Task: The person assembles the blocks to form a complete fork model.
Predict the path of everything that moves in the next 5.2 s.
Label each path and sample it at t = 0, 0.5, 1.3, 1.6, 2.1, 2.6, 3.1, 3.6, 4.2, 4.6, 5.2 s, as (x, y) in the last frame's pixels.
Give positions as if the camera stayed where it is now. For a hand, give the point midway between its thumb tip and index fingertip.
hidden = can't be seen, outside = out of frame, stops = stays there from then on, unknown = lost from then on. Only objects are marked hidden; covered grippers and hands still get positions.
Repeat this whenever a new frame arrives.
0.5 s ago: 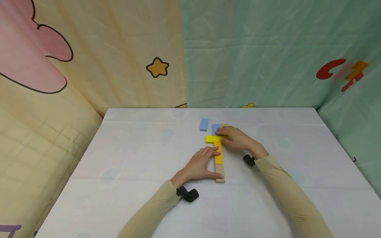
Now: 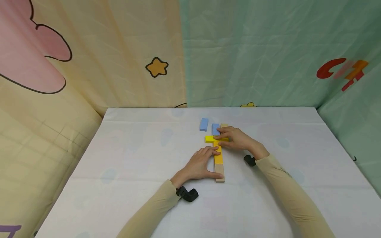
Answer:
left hand: (220, 165) (221, 165) (220, 166) (211, 146) (205, 132) (208, 136) stops

